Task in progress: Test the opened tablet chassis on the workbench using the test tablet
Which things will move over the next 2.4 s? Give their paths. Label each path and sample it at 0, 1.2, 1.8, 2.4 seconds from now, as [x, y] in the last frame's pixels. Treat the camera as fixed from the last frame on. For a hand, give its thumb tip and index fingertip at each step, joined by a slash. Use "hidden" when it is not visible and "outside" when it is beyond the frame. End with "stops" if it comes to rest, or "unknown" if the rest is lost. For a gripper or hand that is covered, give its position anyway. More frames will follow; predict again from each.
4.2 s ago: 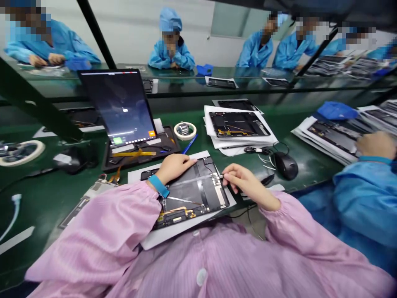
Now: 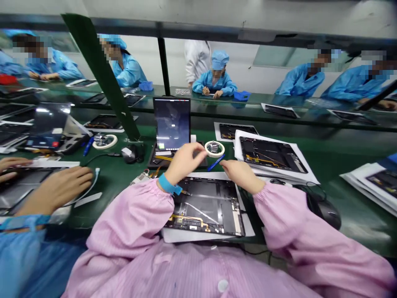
opened tablet chassis: [202, 207] [200, 201] [197, 202] [193, 205]
blue pen: [216, 162] [260, 196] [251, 190] [219, 169]
left hand: [203, 154]/[202, 153] [195, 197]/[188, 188] [194, 197]/[184, 192] [182, 192]/[184, 195]
right hand: [226, 167]/[222, 167] [237, 191]/[239, 195] [233, 180]/[233, 181] [217, 148]/[213, 145]

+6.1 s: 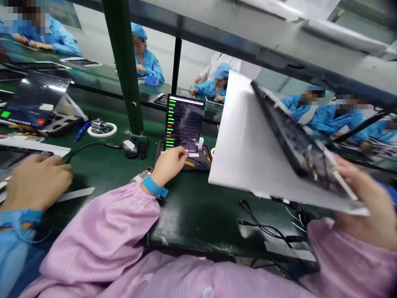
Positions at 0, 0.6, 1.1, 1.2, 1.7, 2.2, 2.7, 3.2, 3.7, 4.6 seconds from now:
left hand: [186, 155]/[187, 157] [193, 184]/[193, 184] [187, 195]/[188, 198] [187, 196]/[188, 199] [187, 198]/[188, 201] [193, 198]/[190, 198] [194, 198]/[190, 197] [194, 157]/[194, 146] [205, 155]/[202, 139] [219, 185]/[214, 185]

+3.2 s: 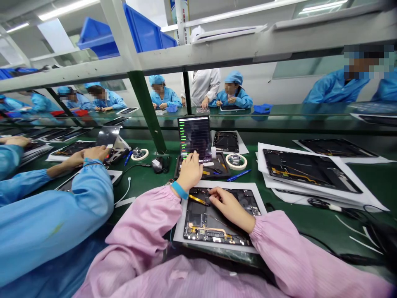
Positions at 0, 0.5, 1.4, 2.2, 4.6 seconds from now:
left hand: [203, 166]/[203, 156] [214, 163]/[209, 149] [234, 191]/[230, 192] [241, 194]/[235, 198] [218, 161]/[219, 160]
right hand: [211, 198]/[209, 195] [211, 199]/[208, 196] [278, 194]/[274, 194] [274, 226]/[271, 224] [274, 231]/[269, 225]

